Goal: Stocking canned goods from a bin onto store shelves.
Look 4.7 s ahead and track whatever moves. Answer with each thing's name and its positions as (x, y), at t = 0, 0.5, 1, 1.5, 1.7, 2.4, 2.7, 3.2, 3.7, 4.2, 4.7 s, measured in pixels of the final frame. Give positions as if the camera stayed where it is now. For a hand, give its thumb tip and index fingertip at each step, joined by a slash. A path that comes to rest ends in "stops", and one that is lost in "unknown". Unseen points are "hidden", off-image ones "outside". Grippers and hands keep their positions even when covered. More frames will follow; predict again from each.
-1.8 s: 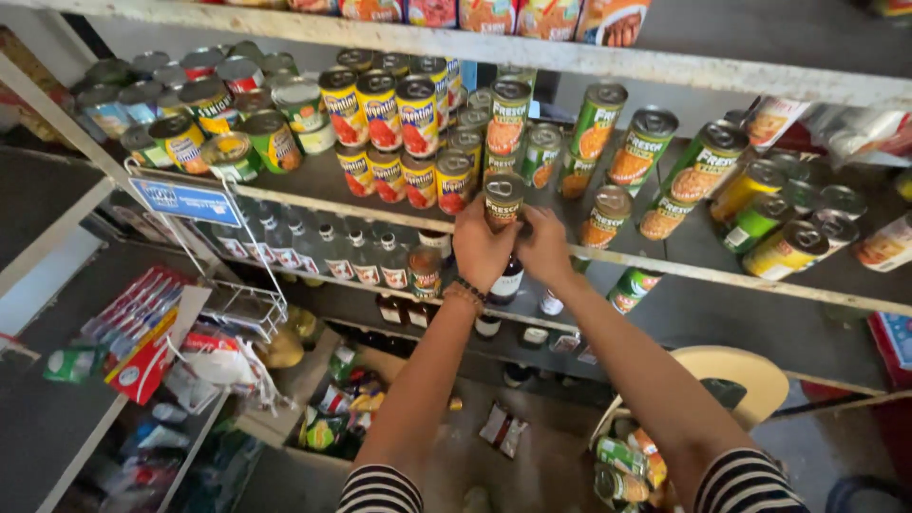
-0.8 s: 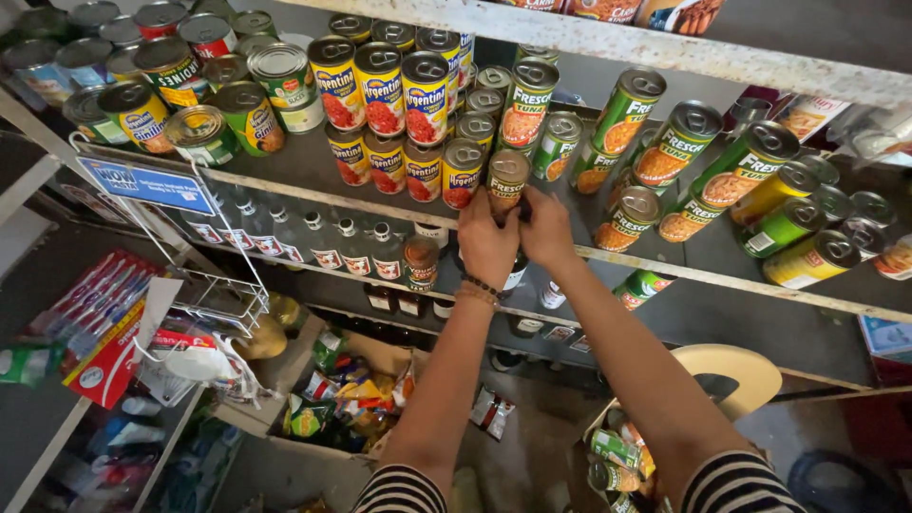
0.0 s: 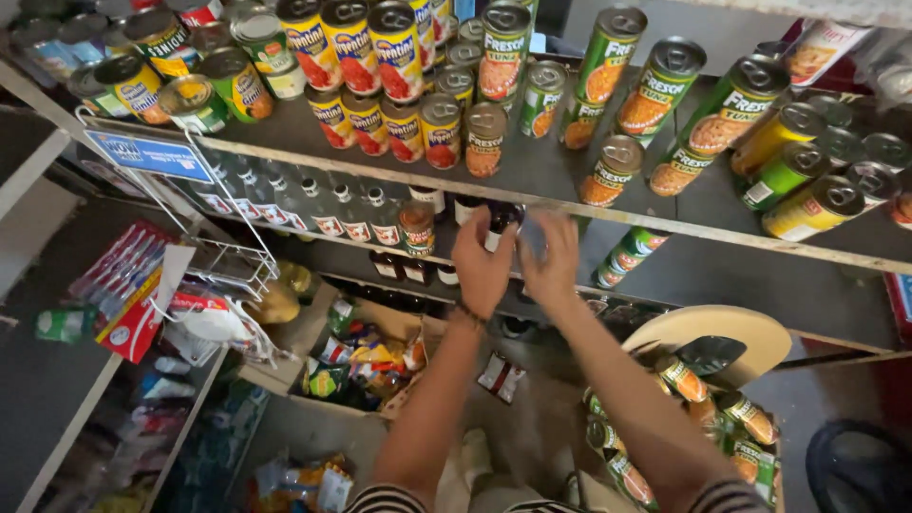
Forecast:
Fresca tuna can, dark green label: hidden hidden (637, 470) (625, 470) (633, 471) (625, 412) (585, 352) (535, 234) (507, 92) (487, 93) (490, 100)
left hand: (512, 230)/(487, 206) (603, 381)/(595, 377) (627, 458)/(623, 457) (613, 464)/(602, 447) (619, 453)/(603, 450) (624, 390)/(590, 373) (601, 347)/(560, 314) (554, 242)/(514, 196) (481, 208)/(463, 166) (489, 219)/(471, 174) (503, 219)/(468, 171)
right hand: (523, 237)/(532, 214) (626, 386)/(632, 379) (674, 480)/(666, 472) (642, 502)/(635, 498) (653, 498)/(649, 495) (633, 425)/(638, 413) (591, 379)/(593, 352) (529, 274)/(540, 235) (499, 131)/(513, 94) (483, 125)/(497, 88) (487, 132)/(501, 94)

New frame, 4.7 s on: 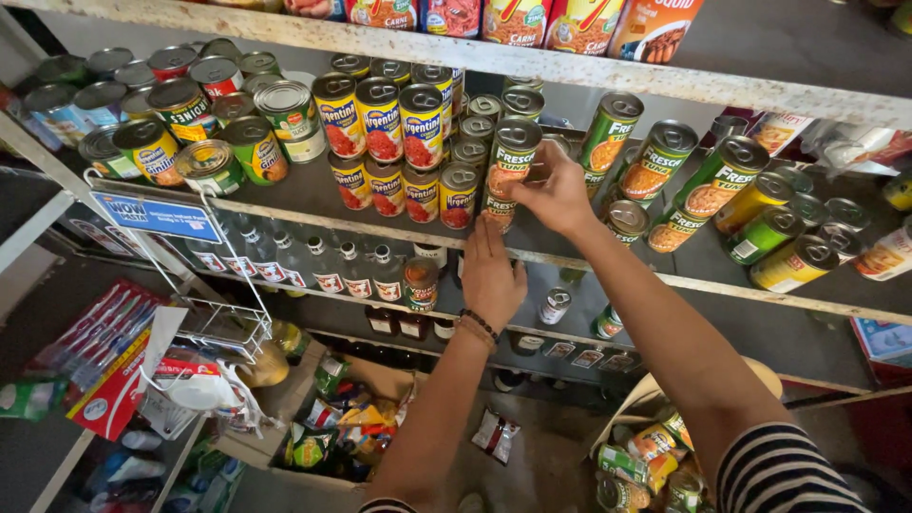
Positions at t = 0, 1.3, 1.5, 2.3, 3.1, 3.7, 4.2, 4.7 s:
Fresca tuna can, dark green label: (497, 209) (497, 209) (497, 209) (497, 209) (522, 214) (570, 167) (527, 163) (517, 167)
Fresca tuna can, dark green label: (512, 160) (523, 161) (524, 161) (527, 159) (526, 158) (498, 147) (507, 211) (506, 209)
left hand: (517, 262)/(489, 218) (522, 268)/(492, 225) (523, 269)/(493, 224) (525, 270)/(495, 225) (516, 178)/(490, 155) (530, 157)/(498, 129) (527, 213)/(493, 186) (526, 216)/(498, 193)
right hand: (508, 186)/(519, 155) (508, 178)/(535, 160) (510, 180)/(536, 161) (510, 173)/(536, 156) (510, 230)/(529, 196) (556, 181)/(578, 158) (518, 180)/(530, 141) (515, 190)/(525, 161)

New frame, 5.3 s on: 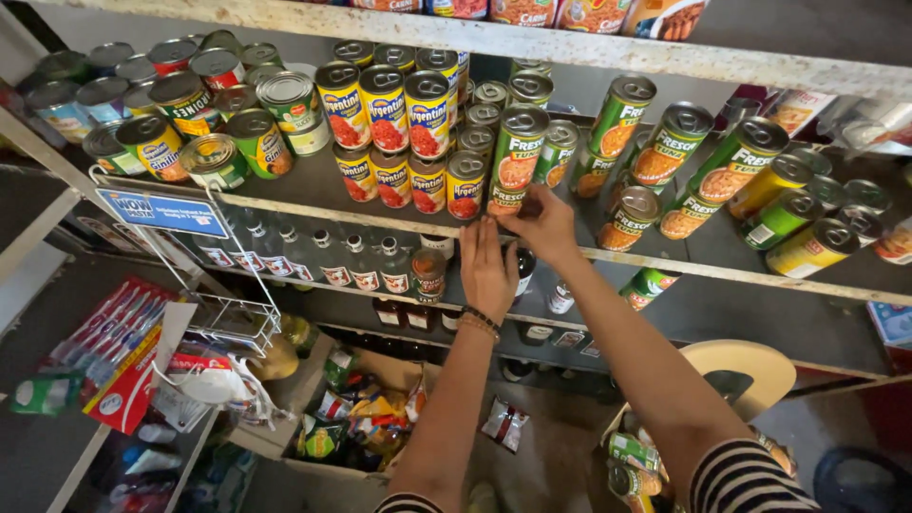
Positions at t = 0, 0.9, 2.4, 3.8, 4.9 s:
Fresca tuna can, dark green label: hidden hidden (760, 485) (760, 485) (736, 492)
green and orange Fresca tuna can: hidden hidden (719, 414) (713, 435) (706, 443)
left hand: (510, 242)/(489, 218) (562, 310)/(556, 296) (755, 433)/(717, 437) (724, 447)/(699, 422) (693, 497)/(674, 491)
right hand: (503, 215)/(518, 190) (589, 308)/(600, 288) outside/(781, 495) outside (687, 506)/outside

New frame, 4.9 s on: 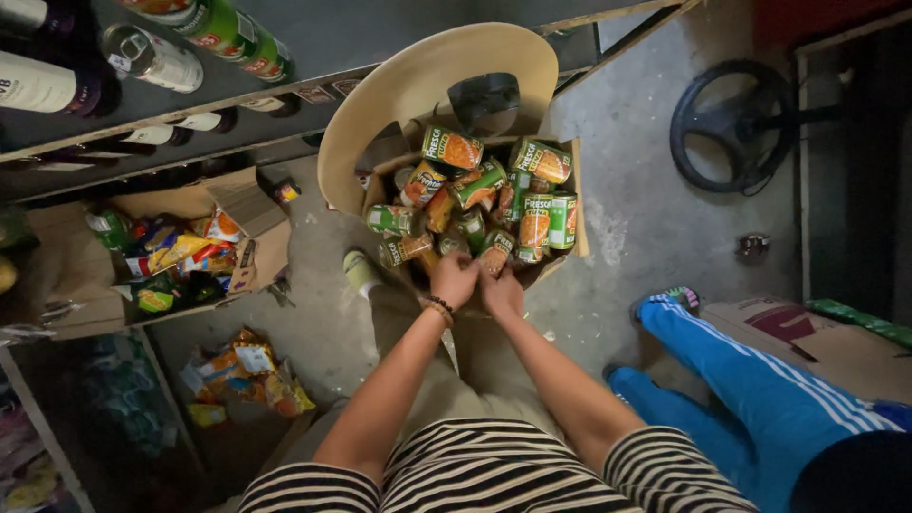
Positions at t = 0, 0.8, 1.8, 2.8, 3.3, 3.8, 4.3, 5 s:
Fresca tuna can, dark green label: (494, 254) (350, 232) outside outside outside outside outside outside
left hand: (479, 260)/(468, 258) (392, 242)/(381, 220) outside outside outside outside outside (226, 159)/(135, 120)
right hand: (483, 265)/(499, 268) (381, 228)/(388, 192) outside outside unknown

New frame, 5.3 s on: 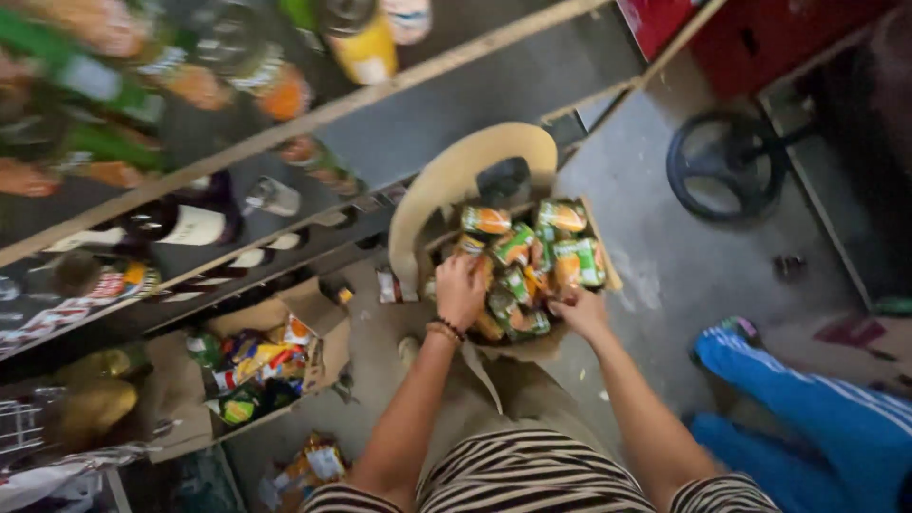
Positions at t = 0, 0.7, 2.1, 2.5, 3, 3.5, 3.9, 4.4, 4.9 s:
Fresca tuna can, dark green label: (40, 173) (40, 173) (40, 173) (40, 173) (40, 173) (40, 173) (40, 173) (48, 179) (66, 181)
Fresca tuna can, dark green label: hidden hidden hidden (549, 248) (416, 253) (104, 303) outside outside outside
green and orange Fresca tuna can: (567, 265) (567, 254) (547, 239) hidden hidden hidden hidden hidden hidden
left hand: (476, 271)/(469, 252) (580, 276)/(570, 268) (560, 256)/(521, 259) (551, 276)/(526, 261) (450, 271)/(408, 255) (243, 256)/(160, 263) (93, 196)/outside (102, 182)/(0, 188) (112, 185)/(26, 185)
right hand: (552, 303)/(561, 297) (578, 305)/(585, 273) (579, 298)/(574, 289) (559, 243)/(558, 239) (449, 221)/(449, 203) (110, 263)/(123, 210) outside outside outside

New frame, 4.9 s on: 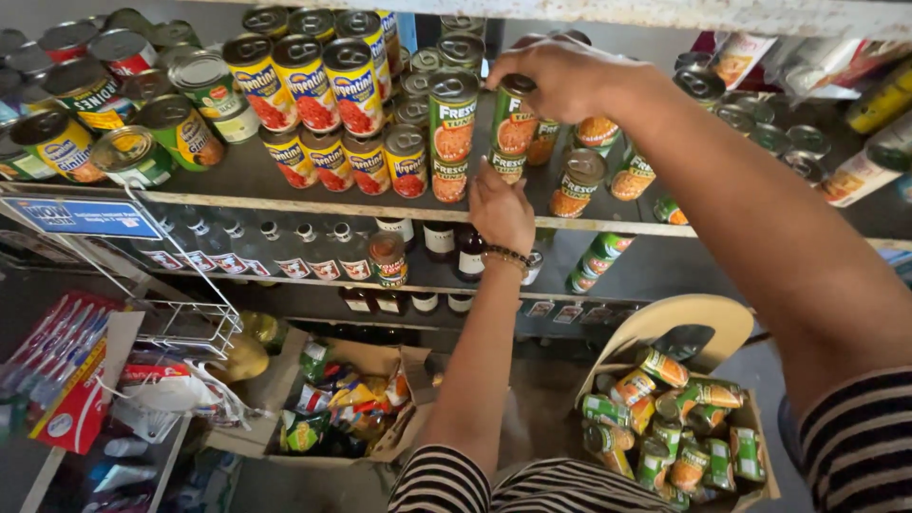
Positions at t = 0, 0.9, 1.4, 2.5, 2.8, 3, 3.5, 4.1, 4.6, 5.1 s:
Fresca tuna can, dark green label: (507, 165) (514, 168) (505, 132) (499, 84) (499, 89) (500, 89) (507, 85) hidden hidden hidden
Fresca tuna can, dark green label: (516, 117) (525, 107) (514, 72) (504, 55) (502, 61) (503, 60) (512, 45) hidden hidden hidden
left hand: (520, 181)/(480, 156) (504, 223)/(500, 215) (507, 218)/(503, 214) (501, 213)/(500, 205) (501, 213)/(498, 208) (500, 213)/(498, 208) (500, 217)/(496, 204) (618, 348)/(615, 346) (669, 437)/(662, 436) (655, 456)/(640, 440)
right hand: (525, 107)/(490, 80) (504, 181)/(523, 179) (499, 147)/(516, 147) (509, 99)/(520, 94) (507, 102)/(516, 100) (507, 111)/(519, 102) (507, 175)/(510, 157) (644, 359)/(644, 349) (693, 436)/(698, 426) (710, 483)/(702, 466)

